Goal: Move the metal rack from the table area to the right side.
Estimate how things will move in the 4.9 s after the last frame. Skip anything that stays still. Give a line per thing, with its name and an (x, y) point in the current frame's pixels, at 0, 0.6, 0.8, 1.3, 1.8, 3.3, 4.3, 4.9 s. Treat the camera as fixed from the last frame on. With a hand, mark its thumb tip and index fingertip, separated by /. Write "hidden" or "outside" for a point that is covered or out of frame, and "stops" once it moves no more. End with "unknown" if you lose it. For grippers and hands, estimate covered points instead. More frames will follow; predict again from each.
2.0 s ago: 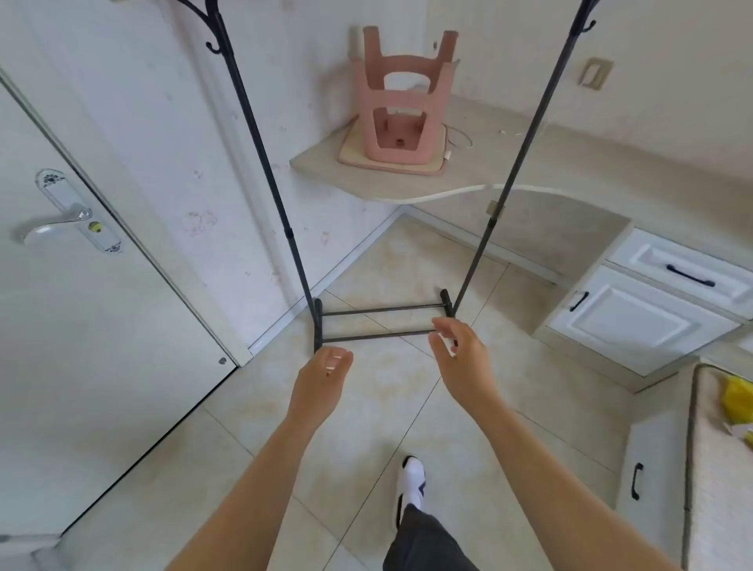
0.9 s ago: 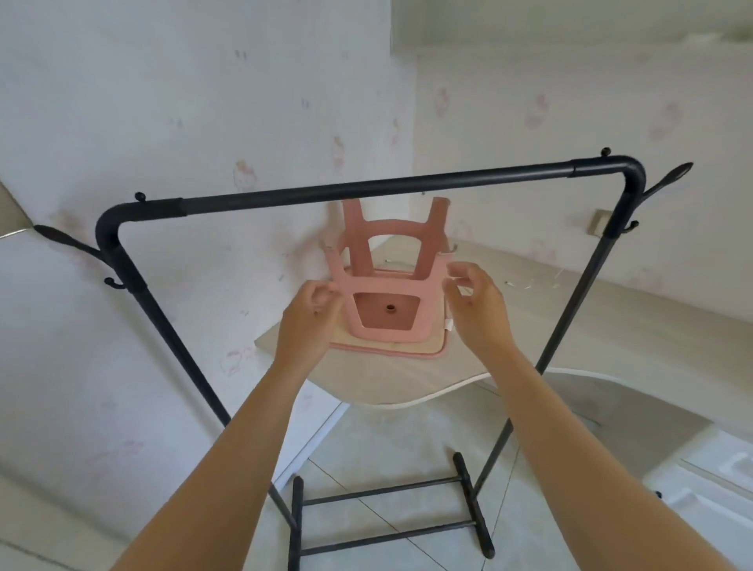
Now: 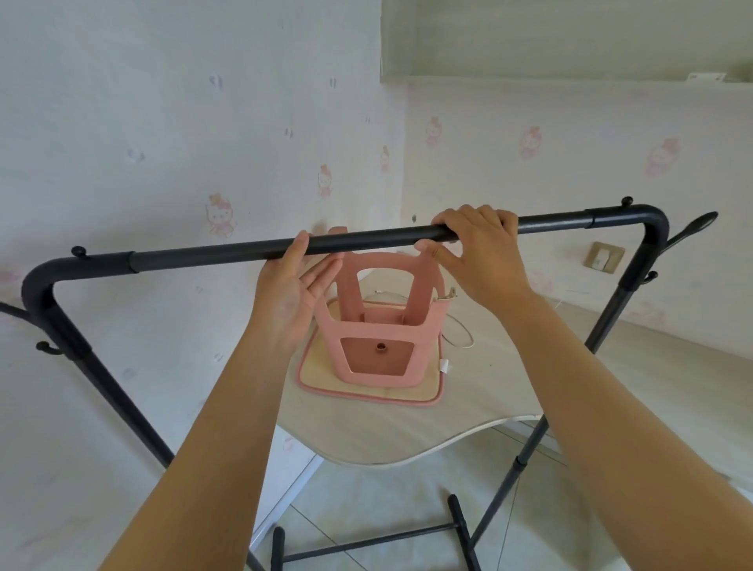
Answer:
black metal clothes rack: (374, 239) (392, 240) (406, 243) (484, 258) (611, 285) outside outside outside
left hand: (309, 235)/(319, 237) (335, 234)/(341, 238) (352, 238)/(360, 239) (421, 251)/(424, 252) (534, 265)/(532, 260) outside outside outside
right hand: (420, 235)/(437, 232) (448, 239)/(479, 241) (464, 244)/(495, 245) (545, 267)/(583, 268) (752, 301)/outside outside unknown

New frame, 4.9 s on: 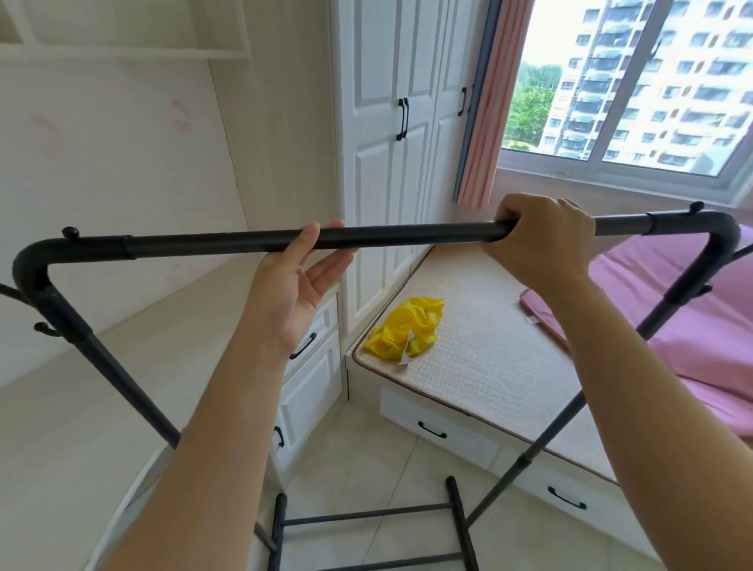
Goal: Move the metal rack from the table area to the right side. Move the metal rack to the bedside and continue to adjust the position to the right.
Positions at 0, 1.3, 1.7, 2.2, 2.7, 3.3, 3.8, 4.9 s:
black metal clothes rack: (388, 235) (747, 276) outside outside outside outside outside hidden
left hand: (318, 227)/(327, 230) (658, 249)/(668, 252) outside outside outside outside outside outside
right hand: (490, 226)/(500, 231) outside outside outside outside outside unknown

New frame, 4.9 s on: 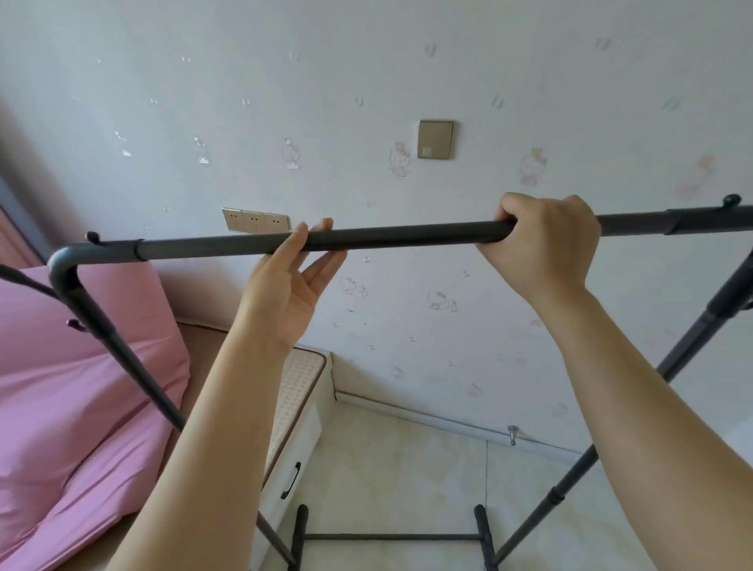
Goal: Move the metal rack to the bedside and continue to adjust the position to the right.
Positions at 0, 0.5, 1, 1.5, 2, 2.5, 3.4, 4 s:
black metal clothes rack: (400, 235) (428, 205) (433, 183) (426, 167) (421, 156) (413, 148) (414, 142) (415, 142)
left hand: (307, 228)/(310, 227) (347, 191)/(349, 194) (368, 173)/(372, 175) (370, 155)/(373, 158) (372, 146)/(376, 147) (367, 140)/(366, 142) (373, 135)/(371, 136) (373, 135)/(372, 137)
right hand: (502, 227)/(512, 237) (519, 203)/(527, 210) (516, 183)/(519, 189) (501, 166)/(502, 172) (492, 151)/(490, 159) (474, 144)/(473, 152) (471, 134)/(474, 143) (470, 142)/(472, 146)

